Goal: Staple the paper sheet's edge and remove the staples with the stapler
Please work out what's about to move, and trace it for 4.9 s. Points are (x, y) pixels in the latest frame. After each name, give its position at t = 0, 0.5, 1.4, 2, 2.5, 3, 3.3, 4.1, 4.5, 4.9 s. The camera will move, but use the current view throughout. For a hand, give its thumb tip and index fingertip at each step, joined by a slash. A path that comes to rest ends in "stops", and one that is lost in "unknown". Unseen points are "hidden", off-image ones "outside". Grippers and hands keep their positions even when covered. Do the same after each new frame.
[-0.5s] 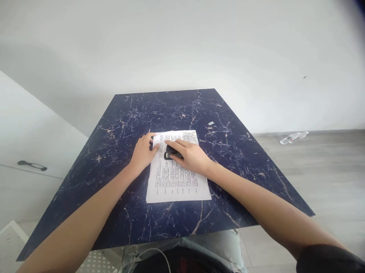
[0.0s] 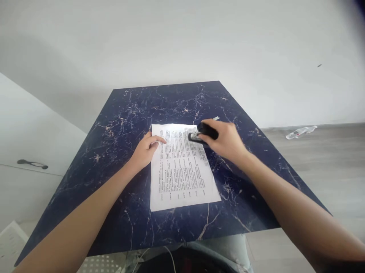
black stapler: (204, 133) (212, 136) (205, 140) (200, 141) (199, 142) (199, 141) (198, 139) stops
printed white paper sheets: (181, 165) (177, 164) (175, 162) (175, 161) (175, 161) (175, 163) stops
left hand: (158, 143)/(166, 144) (162, 145)/(162, 138) stops
right hand: (200, 136)/(197, 129) (209, 139)/(204, 133) (201, 138)/(200, 137) (195, 141)/(192, 140) (194, 142)/(190, 141) (196, 144)/(191, 140) (195, 142)/(189, 137) (195, 141)/(186, 136) stops

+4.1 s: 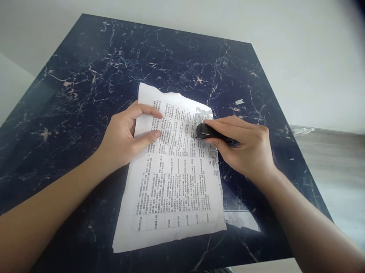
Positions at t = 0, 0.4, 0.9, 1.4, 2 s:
black stapler: (216, 134) (210, 136) (213, 134) (228, 123) (242, 114)
right hand: (212, 135)/(200, 124) (211, 136)/(195, 125) (211, 135)/(196, 127) (228, 124)/(221, 114) (239, 116)/(242, 105)

